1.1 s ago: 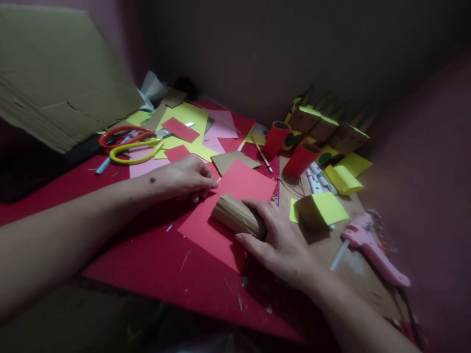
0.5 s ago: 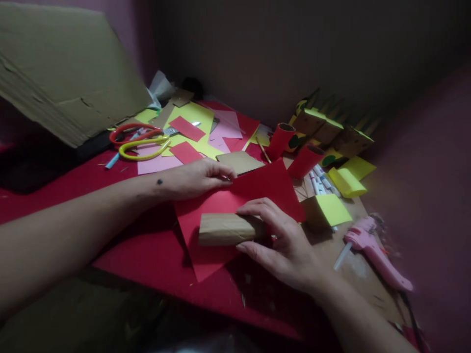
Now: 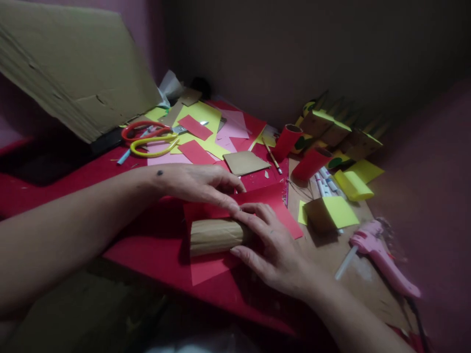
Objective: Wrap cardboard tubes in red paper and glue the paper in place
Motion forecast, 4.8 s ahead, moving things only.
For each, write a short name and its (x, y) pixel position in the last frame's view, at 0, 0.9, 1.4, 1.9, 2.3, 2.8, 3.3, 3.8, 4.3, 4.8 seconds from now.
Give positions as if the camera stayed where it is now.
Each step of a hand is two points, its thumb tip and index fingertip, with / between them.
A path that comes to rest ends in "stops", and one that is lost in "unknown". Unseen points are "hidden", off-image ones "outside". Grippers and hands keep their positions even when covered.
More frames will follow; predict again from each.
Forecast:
brown cardboard tube: (221, 235) (224, 228) (223, 231) (261, 189) (239, 205) (236, 208) (236, 206) (234, 205) (237, 215) (239, 219)
large red paper sheet: (239, 218) (223, 253) (239, 213) (239, 178) (243, 186) (248, 187) (249, 186) (250, 179) (250, 187) (250, 189)
left hand: (239, 210)/(244, 200) (223, 235)/(245, 219) (236, 200)/(234, 205) (225, 175)/(218, 175) (227, 167)/(213, 175) (222, 215)/(240, 195) (219, 214)/(229, 202) (221, 214)/(228, 200) (221, 220)/(231, 208) (221, 227)/(228, 213)
right hand: (234, 247)/(227, 215) (244, 235)/(237, 196) (245, 238)/(248, 203) (275, 208)/(282, 191) (256, 220)/(255, 200) (274, 212)/(279, 200) (273, 204)/(276, 202) (256, 203)/(264, 207) (266, 225)/(262, 206) (257, 232)/(257, 206)

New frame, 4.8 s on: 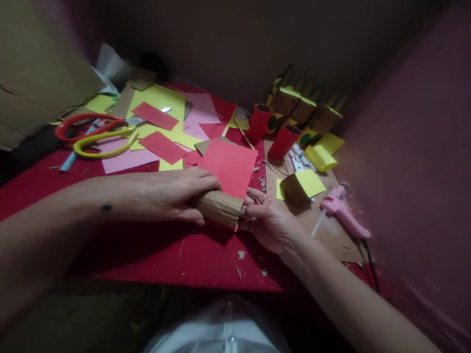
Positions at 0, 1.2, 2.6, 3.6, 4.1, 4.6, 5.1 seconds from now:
brown cardboard tube: (219, 208) (229, 202) (226, 197) (224, 196) (221, 193) (222, 194) (224, 196)
large red paper sheet: (226, 176) (224, 173) (233, 147) (236, 154) (239, 154) (240, 149) (240, 141)
left hand: (203, 219)/(208, 203) (204, 154)/(191, 157) (209, 195)/(228, 177) (210, 199)/(228, 180) unknown
right hand: (237, 217)/(235, 192) (236, 212)/(238, 186) (240, 210)/(247, 200) (234, 204)/(240, 188) (232, 201)/(241, 189) (234, 200)/(241, 187) (232, 194)/(220, 182)

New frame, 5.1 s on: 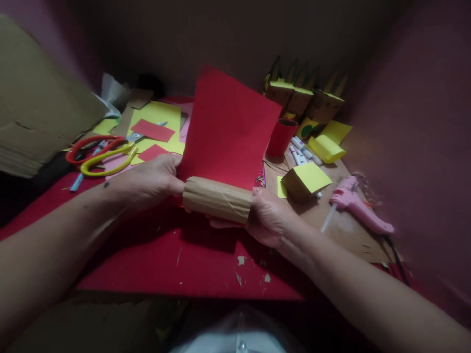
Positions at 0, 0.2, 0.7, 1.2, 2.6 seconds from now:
brown cardboard tube: (217, 200) (215, 200) (217, 200) (218, 200) (250, 193)
large red paper sheet: (227, 142) (226, 146) (227, 149) (227, 151) (255, 134)
left hand: (198, 201)/(218, 183) (195, 202)/(210, 194) (198, 206)/(201, 204) (199, 205)/(201, 205) (140, 135)/(146, 143)
right hand: (223, 197)/(212, 186) (222, 202)/(212, 188) (222, 204)/(218, 184) (222, 203)/(213, 185) (245, 192)/(239, 177)

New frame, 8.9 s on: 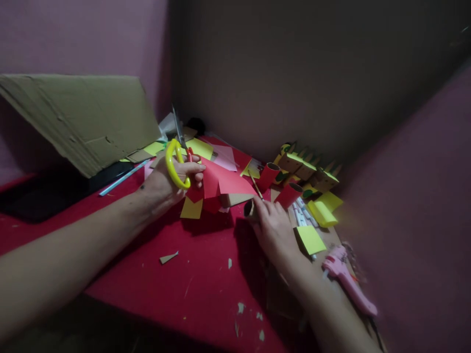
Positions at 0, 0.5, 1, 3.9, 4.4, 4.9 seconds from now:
large red paper sheet: (224, 182) (232, 196) (221, 238) (218, 241) stops
scissors with red and yellow handles: (181, 154) (196, 189) (151, 187) stops
left hand: (207, 167)/(198, 160) (219, 193)/(212, 201) (157, 192)/(149, 190) (184, 239)/(175, 246) unknown
right hand: (260, 216)/(255, 198) (247, 219)/(233, 203) (261, 266)/(250, 260) (254, 261)/(255, 266) (246, 266)/(254, 269) (246, 266)/(255, 270)

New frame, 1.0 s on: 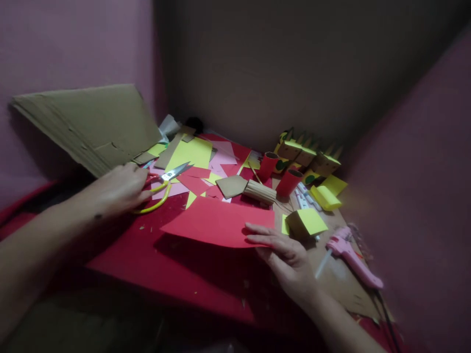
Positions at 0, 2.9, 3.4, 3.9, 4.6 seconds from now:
left hand: (162, 188)/(155, 186) (190, 228)/(182, 235) unknown
right hand: (260, 246)/(248, 240) (256, 245)/(258, 249) (249, 249)/(257, 252) stops

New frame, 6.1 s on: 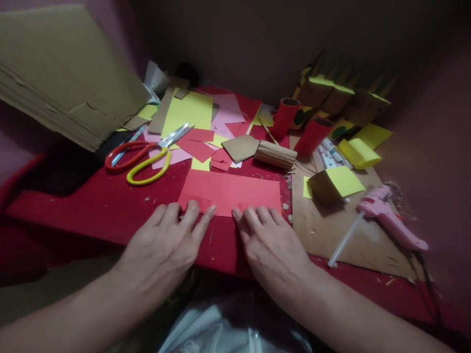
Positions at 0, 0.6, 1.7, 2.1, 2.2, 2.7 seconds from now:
left hand: (185, 230)/(209, 209) (231, 259)/(239, 229) (197, 251)/(178, 202) (231, 267)/(228, 220) (231, 270)/(227, 220) (173, 210)/(174, 191)
right hand: (248, 233)/(239, 224) (248, 240)/(240, 226) (252, 238)/(241, 230) (219, 248)/(223, 218) (233, 251)/(232, 219) (275, 218)/(255, 203)

